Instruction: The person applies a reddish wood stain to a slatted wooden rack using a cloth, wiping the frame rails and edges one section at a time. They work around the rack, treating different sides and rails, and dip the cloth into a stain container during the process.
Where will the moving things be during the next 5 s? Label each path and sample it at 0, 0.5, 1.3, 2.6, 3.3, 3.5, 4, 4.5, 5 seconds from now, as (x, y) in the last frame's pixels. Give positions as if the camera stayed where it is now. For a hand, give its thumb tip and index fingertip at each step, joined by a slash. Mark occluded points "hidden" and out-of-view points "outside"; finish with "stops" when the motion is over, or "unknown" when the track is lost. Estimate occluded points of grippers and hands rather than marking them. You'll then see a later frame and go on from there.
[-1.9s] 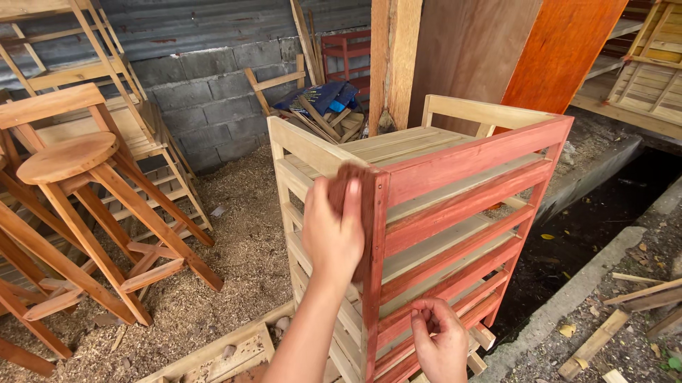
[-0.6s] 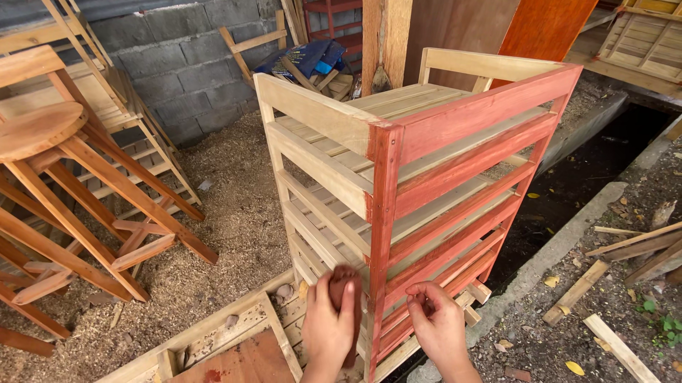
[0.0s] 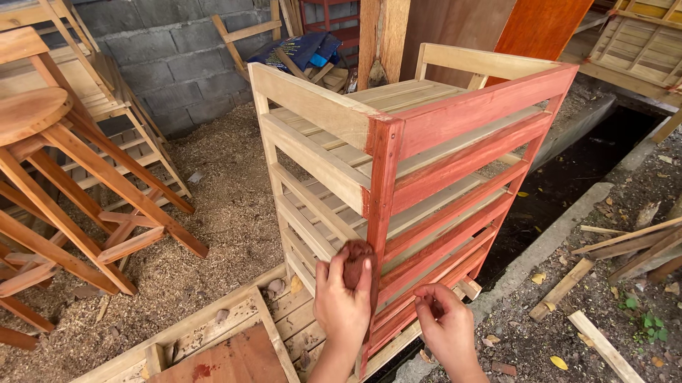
red-brown stained cloth: (358, 267) (361, 273) (362, 246) (349, 338) (354, 346) (350, 350) (345, 352) (334, 347) (353, 350)
left hand: (365, 266)/(347, 256) (366, 268)/(349, 259) (366, 247)/(345, 232) (334, 308)/(337, 308) (312, 331)/(317, 336) (301, 337)/(306, 339) (340, 347)/(323, 312) (329, 336)/(330, 327) (351, 320)/(345, 310)
right hand: (420, 302)/(418, 296) (420, 295)/(420, 292) (420, 295)/(419, 290) (380, 324)/(375, 321) (374, 328)/(379, 325) (365, 338)/(373, 326) (352, 339)/(350, 314) (355, 344)/(351, 333) (369, 336)/(361, 339)

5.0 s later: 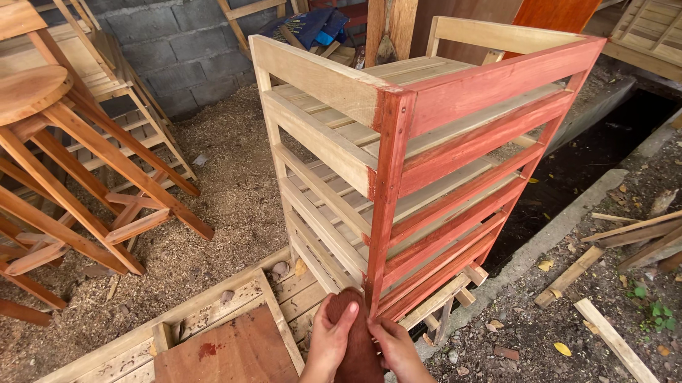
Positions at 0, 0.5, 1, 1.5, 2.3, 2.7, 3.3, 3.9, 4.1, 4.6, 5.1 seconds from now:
red-brown stained cloth: (354, 335) (364, 305) (370, 253) (365, 302) (406, 290) (398, 244) (378, 319) (363, 346) (348, 344) (362, 322) (364, 335)
left hand: (353, 305)/(347, 296) (365, 298)/(351, 288) (376, 255)/(360, 244) (371, 299)/(359, 289) (392, 311)/(386, 277) (334, 306)/(338, 298) (330, 332)/(333, 324) (349, 342)/(321, 352) (349, 327)/(341, 334) (376, 330)/(364, 315) (376, 340)/(367, 324)
right hand: (371, 322)/(363, 324) (403, 323)/(397, 322) (400, 319)/(394, 316) (417, 321)/(410, 318) (387, 300)/(429, 268) (391, 255)/(409, 225) (373, 322)/(385, 296) (360, 352)/(354, 320) (350, 367)/(353, 324) (386, 332)/(386, 301) (389, 332)/(382, 318)

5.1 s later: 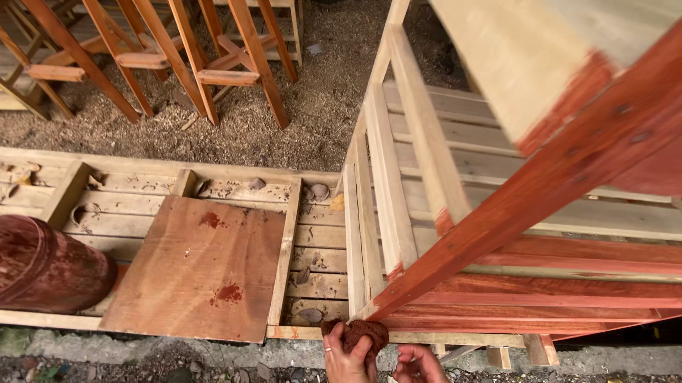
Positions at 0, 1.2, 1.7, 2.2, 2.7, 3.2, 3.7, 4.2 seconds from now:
red-brown stained cloth: (362, 335) (352, 316) (367, 312) (367, 313) (374, 308) (356, 318) (346, 325) (341, 330)
left hand: (372, 349)/(373, 328) (359, 317)/(350, 290) (373, 319)/(365, 292) (377, 317)/(365, 287) (383, 319)/(370, 287) (360, 326)/(350, 304) (355, 329)/(346, 307) (347, 331)/(337, 314)
right hand: (392, 354)/(394, 333) (404, 273)/(410, 260) (406, 272)/(408, 263) (409, 275)/(418, 262) (420, 327)/(418, 299) (407, 325)/(412, 301) (412, 326)/(424, 311) (410, 328)/(420, 314)

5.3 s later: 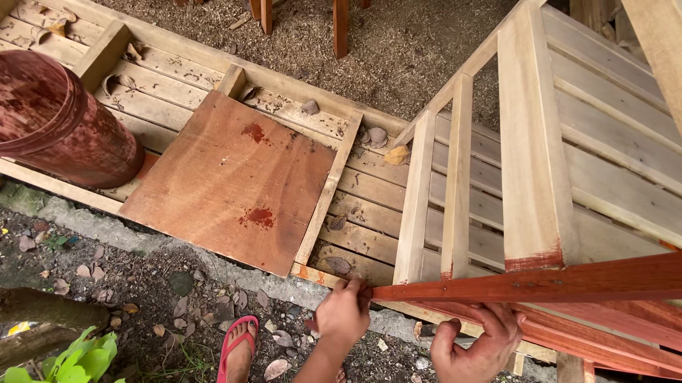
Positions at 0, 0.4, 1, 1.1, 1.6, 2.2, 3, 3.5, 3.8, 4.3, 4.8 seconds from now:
red-brown stained cloth: (359, 298) (348, 314) (347, 301) (345, 304) (352, 296) (347, 332) (386, 335) (397, 325) (395, 325) (396, 325) (376, 324)
left hand: (362, 305)/(359, 287) (352, 323)/(335, 303) (359, 307)/(356, 287) (356, 316)/(359, 298) (365, 294)/(359, 277) (350, 327)/(340, 303) (384, 326)/(367, 316) (395, 320)/(375, 307) (378, 309)/(361, 300) (388, 312)/(374, 304) (372, 311)/(359, 305)
right hand: (458, 319)/(476, 309) (457, 321)/(472, 312) (450, 320)/(467, 310) (451, 318)/(469, 310) (452, 319)/(466, 309) (451, 317)/(465, 313) (448, 319)/(462, 314) (446, 322)/(458, 314) (450, 322)/(462, 311) (447, 319)/(460, 309) (448, 352)/(469, 340)

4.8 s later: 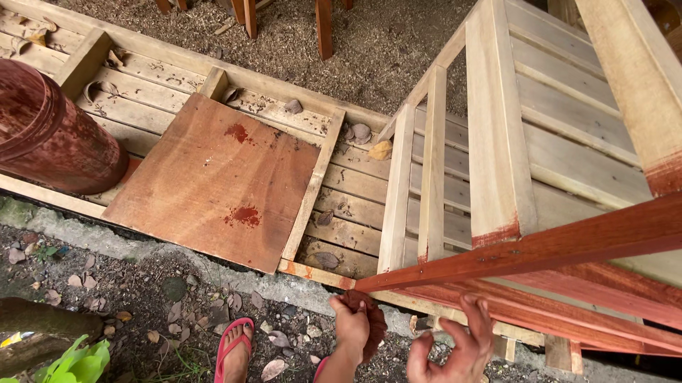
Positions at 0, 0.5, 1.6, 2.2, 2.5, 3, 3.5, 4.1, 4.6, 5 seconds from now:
red-brown stained cloth: (367, 316) (380, 351) (340, 370) (345, 367) (362, 363) (343, 349) (335, 341) (329, 345) stops
left hand: (362, 303)/(349, 298) (364, 318)/(365, 319) (342, 371)/(336, 337) (333, 354)/(327, 334) (341, 360)/(341, 345) (308, 324)/(309, 321) (312, 306)/(313, 289) (297, 309)/(293, 290) (294, 313)/(292, 291) (295, 315)/(294, 291)
right hand: (431, 335)/(450, 322) (373, 347)/(389, 320) (362, 364)/(342, 368) (377, 360)/outside (409, 351)/(400, 342) (334, 351)/(355, 321) (331, 351)/(347, 314) (325, 345)/(336, 316) (326, 340)/(341, 314) (322, 354)/(336, 319)

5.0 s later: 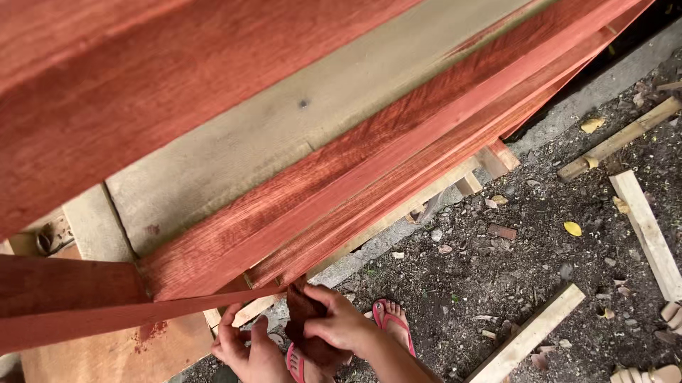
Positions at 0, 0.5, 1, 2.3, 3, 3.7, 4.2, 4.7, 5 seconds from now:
red-brown stained cloth: (306, 321) (303, 314) (320, 313) (276, 325) (226, 306) (263, 286) (256, 290) (259, 290) (251, 288)
left hand: (265, 323)/(241, 311) (257, 327)/(234, 315) (257, 306)/(231, 301) (262, 317)/(260, 313) (205, 332)/(200, 309) (304, 274)/(309, 237) (295, 271)/(308, 247) (297, 272)/(303, 239) (287, 285)/(295, 249)
right hand: (302, 333)/(300, 291) (300, 323)/(301, 283) (304, 327)/(302, 299) (287, 334)/(274, 307) (286, 292)/(272, 266) (366, 247)/(358, 241) (371, 250)/(364, 242) (299, 219)/(281, 203) (364, 217)/(360, 193)

